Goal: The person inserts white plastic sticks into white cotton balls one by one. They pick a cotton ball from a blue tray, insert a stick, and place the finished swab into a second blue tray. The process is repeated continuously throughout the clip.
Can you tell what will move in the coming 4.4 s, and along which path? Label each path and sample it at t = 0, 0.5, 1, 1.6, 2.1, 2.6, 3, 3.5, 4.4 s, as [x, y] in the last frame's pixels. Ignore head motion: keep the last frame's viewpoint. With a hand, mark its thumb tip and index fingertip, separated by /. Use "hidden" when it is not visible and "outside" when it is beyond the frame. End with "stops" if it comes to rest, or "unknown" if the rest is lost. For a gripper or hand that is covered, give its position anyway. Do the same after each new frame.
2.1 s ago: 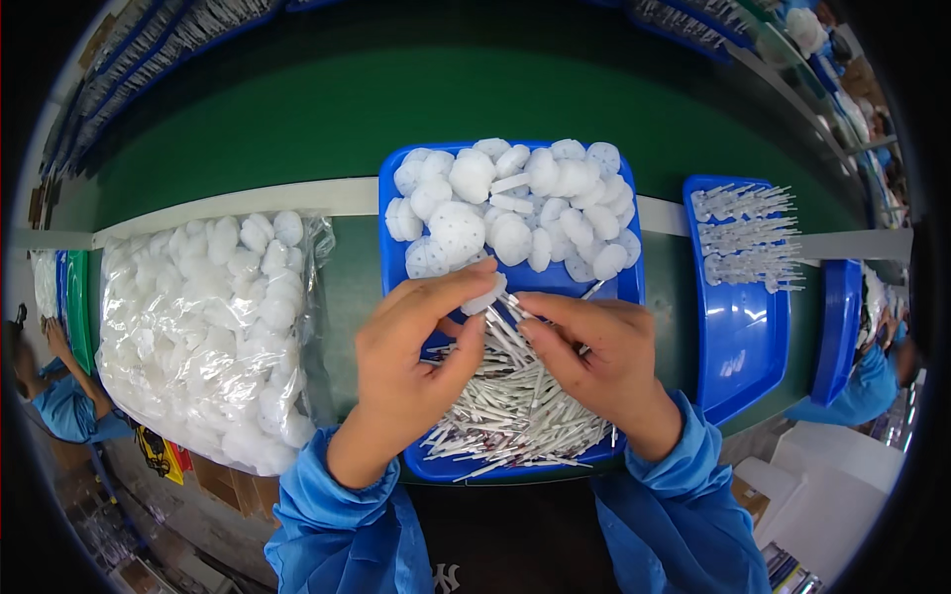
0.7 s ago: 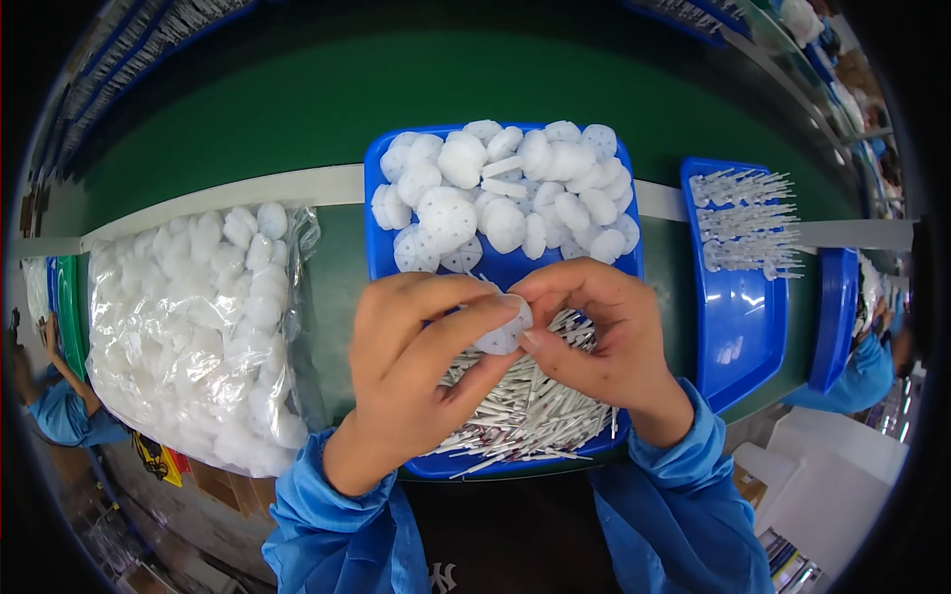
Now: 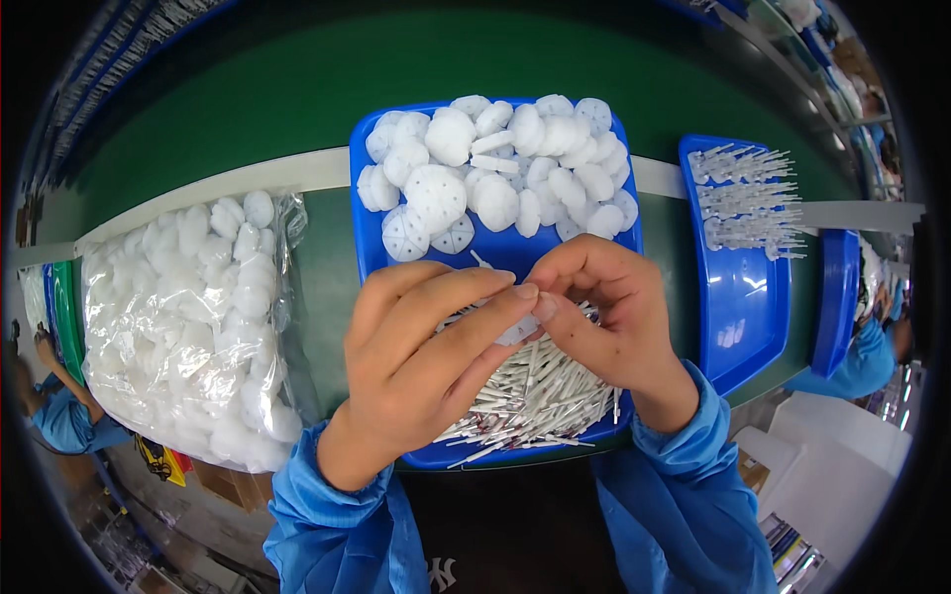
white perforated plastic disc: [516, 325] [514, 290] [496, 281] [623, 301] [765, 256] stops
left hand: [497, 340]/[514, 298] [501, 377]/[501, 333] [453, 304]/[472, 272] [423, 291]/[440, 268] [419, 294]/[437, 276] [431, 106]/[428, 55] [360, 267]/[311, 177] [506, 504]/[493, 449] [479, 382]/[471, 348]
right hand: [527, 316]/[530, 288] [547, 308]/[548, 288] [523, 287]/[526, 268] [634, 314]/[643, 301] [726, 300]/[737, 291] [558, 515]/[544, 479] [644, 395]/[591, 374] [537, 198]/[561, 106] [504, 230]/[494, 220]

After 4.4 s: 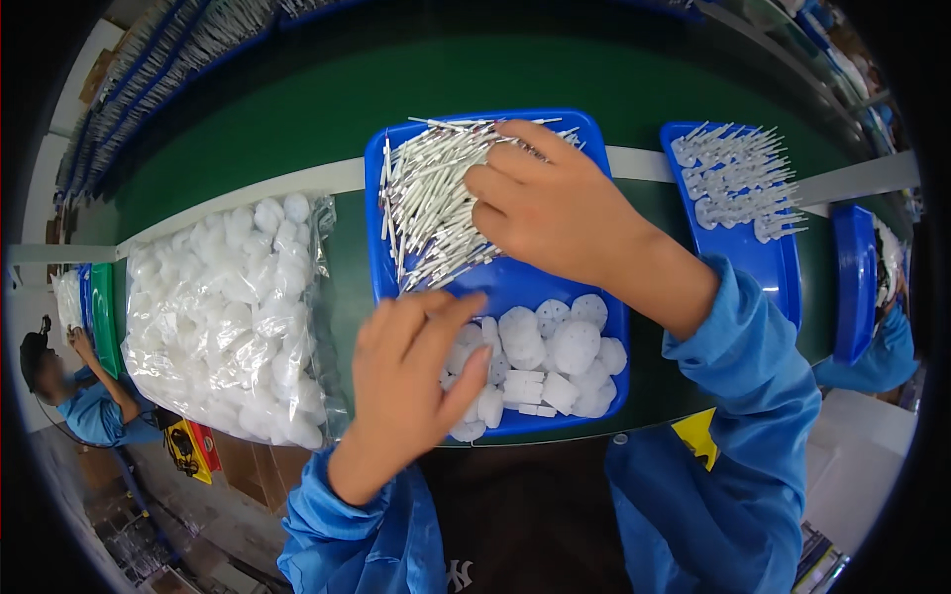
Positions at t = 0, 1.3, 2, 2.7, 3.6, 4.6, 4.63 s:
white perforated plastic disc: hidden [482, 213] [497, 232] [511, 242] [519, 254] [482, 228] [481, 228]
thin white stick: hidden [544, 236] [526, 225] hidden hidden [507, 282] [508, 286]
left hand: [482, 351]/[474, 318] [486, 230]/[478, 181] [491, 252]/[503, 197] [523, 271]/[513, 212] [523, 275]/[527, 222] [489, 245]/[488, 204] [486, 247]/[484, 204]
right hand: [500, 217]/[491, 208] [527, 243]/[524, 217] [523, 238]/[534, 223] [535, 254]/[532, 207] [537, 275]/[530, 219] [563, 171]/[559, 163] [566, 176]/[563, 169]

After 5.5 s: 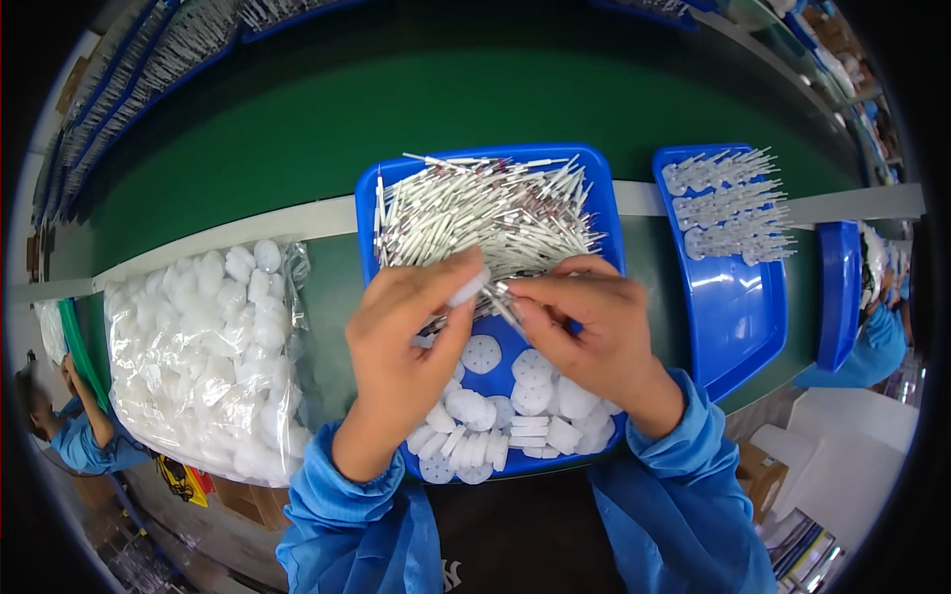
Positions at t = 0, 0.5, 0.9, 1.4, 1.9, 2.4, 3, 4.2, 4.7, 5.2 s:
white perforated plastic disc: [470, 288] [482, 301] [486, 307] [498, 313] [509, 327] [481, 335] [466, 304] [486, 310] [481, 317] [491, 328]
thin white stick: hidden hidden hidden hidden hidden hidden [515, 324] [512, 313] [502, 305] hidden
left hand: [466, 304]/[474, 258] [475, 324]/[484, 273] [500, 337]/[490, 273] [494, 328]/[500, 279] [489, 340]/[514, 288] [485, 342]/[495, 303] [464, 317]/[467, 276] [473, 323]/[486, 279] [488, 337]/[481, 290] [502, 351]/[495, 296]
right hand: [512, 309]/[512, 290] [510, 301]/[521, 292] [516, 309]/[518, 271] [518, 325]/[515, 285] [521, 327]/[525, 291] [565, 258]/[555, 242] [519, 332]/[506, 309] [504, 332]/[523, 316] [509, 321]/[512, 305] [509, 336]/[504, 292]

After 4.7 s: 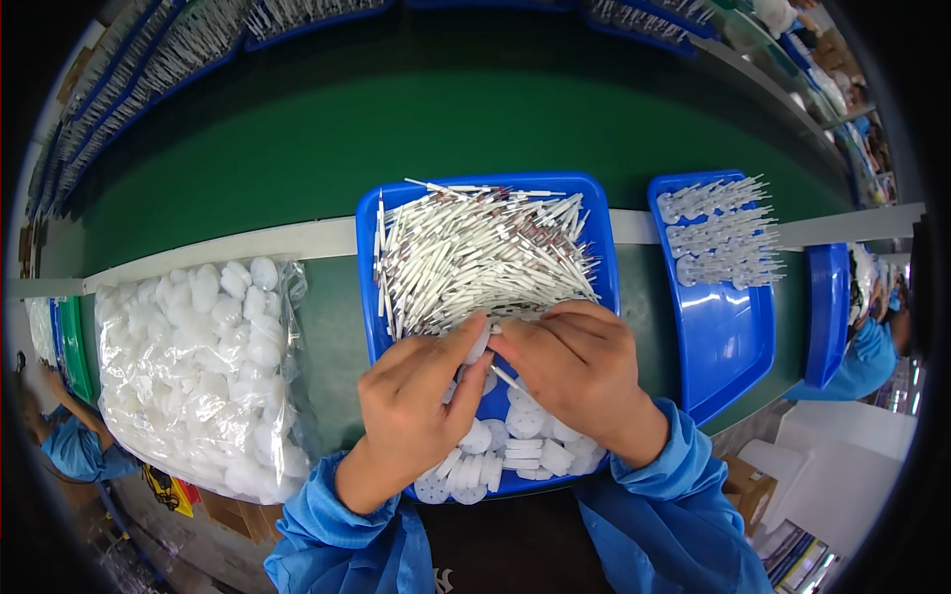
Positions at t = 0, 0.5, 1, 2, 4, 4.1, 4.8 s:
white perforated plastic disc: [477, 343] [487, 354] [502, 365] [472, 339] [490, 348] [490, 350] [503, 361]
thin white stick: hidden hidden hidden [520, 355] [535, 343] [534, 339] hidden
left hand: [484, 362]/[478, 316] [497, 376]/[493, 324] [506, 392]/[510, 339] [471, 354]/[472, 312] [494, 377]/[481, 315] [496, 382]/[483, 319] [495, 384]/[510, 334]
right hand: [504, 346]/[509, 332] [505, 362]/[500, 319] [521, 372]/[520, 339] [522, 358]/[517, 348] [515, 353]/[516, 326] [516, 353]/[517, 324] [521, 365]/[522, 335]

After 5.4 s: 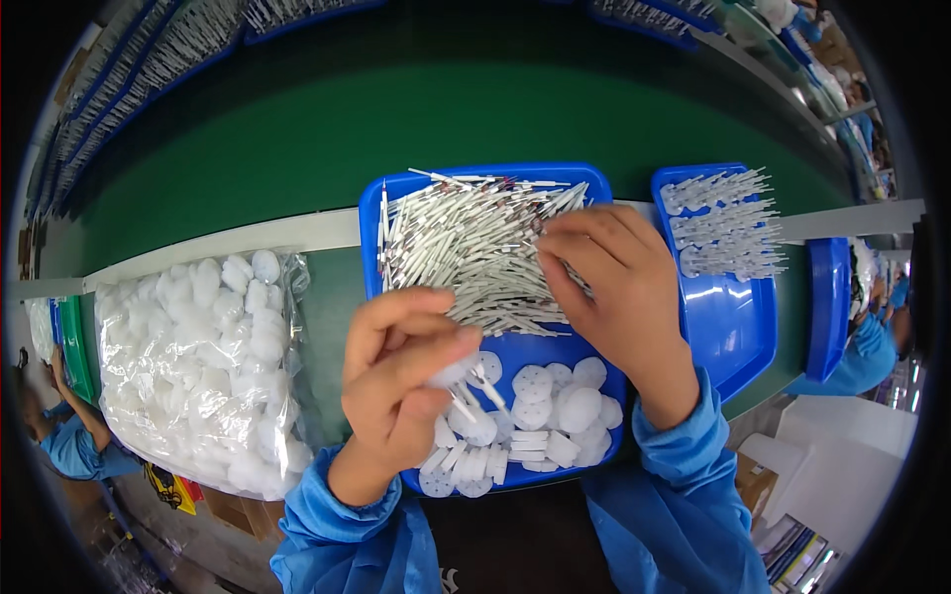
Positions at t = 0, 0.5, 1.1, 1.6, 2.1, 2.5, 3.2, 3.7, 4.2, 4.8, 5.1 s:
white perforated plastic disc: [453, 365] [437, 317] [481, 331] [467, 320] [482, 319] [482, 319] [476, 334] [500, 348] [505, 348] [527, 362] [505, 362]
thin white stick: hidden hidden [499, 346] [515, 336] [516, 326] [511, 318] hidden hidden hidden hidden hidden
left hand: [447, 389]/[471, 334] [425, 348]/[444, 278] [456, 355]/[479, 311] [459, 349]/[461, 306] [474, 345]/[482, 306] [473, 346]/[479, 306] [497, 364]/[477, 302] [487, 367]/[510, 320] [482, 365]/[516, 317] [489, 420]/[500, 377] [465, 367]/[499, 334]
right hand: [552, 259]/[548, 242] [585, 263]/[575, 256] [520, 358]/[505, 338] [520, 352]/[517, 325] [512, 342]/[525, 325] [523, 335]/[533, 313] [532, 334]/[532, 291] [520, 352]/[519, 320] [519, 367]/[522, 329] [548, 374]/[552, 356] [545, 355]/[535, 345]

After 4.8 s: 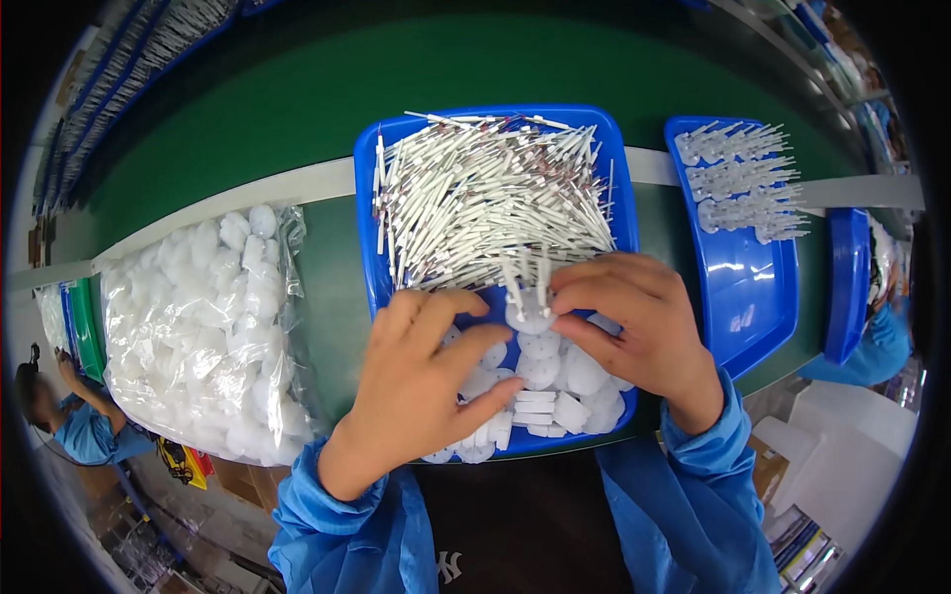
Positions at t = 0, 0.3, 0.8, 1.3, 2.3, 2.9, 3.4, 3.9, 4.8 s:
white perforated plastic disc: [530, 313] [508, 314] [502, 321] [753, 240] stops
white perforated plastic disc: hidden hidden hidden hidden [472, 260] [483, 247] [476, 240] [475, 241] [492, 256]
thin white stick: hidden hidden hidden hidden [557, 291] [533, 273] [537, 270] [526, 259] [542, 263]
left hand: [492, 378]/[502, 331] [466, 320]/[500, 283] [465, 329]/[476, 306] [429, 333]/[440, 324] [447, 275]/[474, 270] [483, 265]/[473, 202] [473, 254]/[468, 198] [476, 265]/[483, 219] [508, 294]/[493, 224]
right hand: [555, 328]/[558, 307] [552, 309]/[541, 297] [527, 324]/[526, 311] [745, 281]/[752, 269] [573, 298]/[569, 281] [515, 283]/[520, 259] [521, 280]/[523, 257] [516, 275]/[522, 252] [519, 270]/[526, 241]

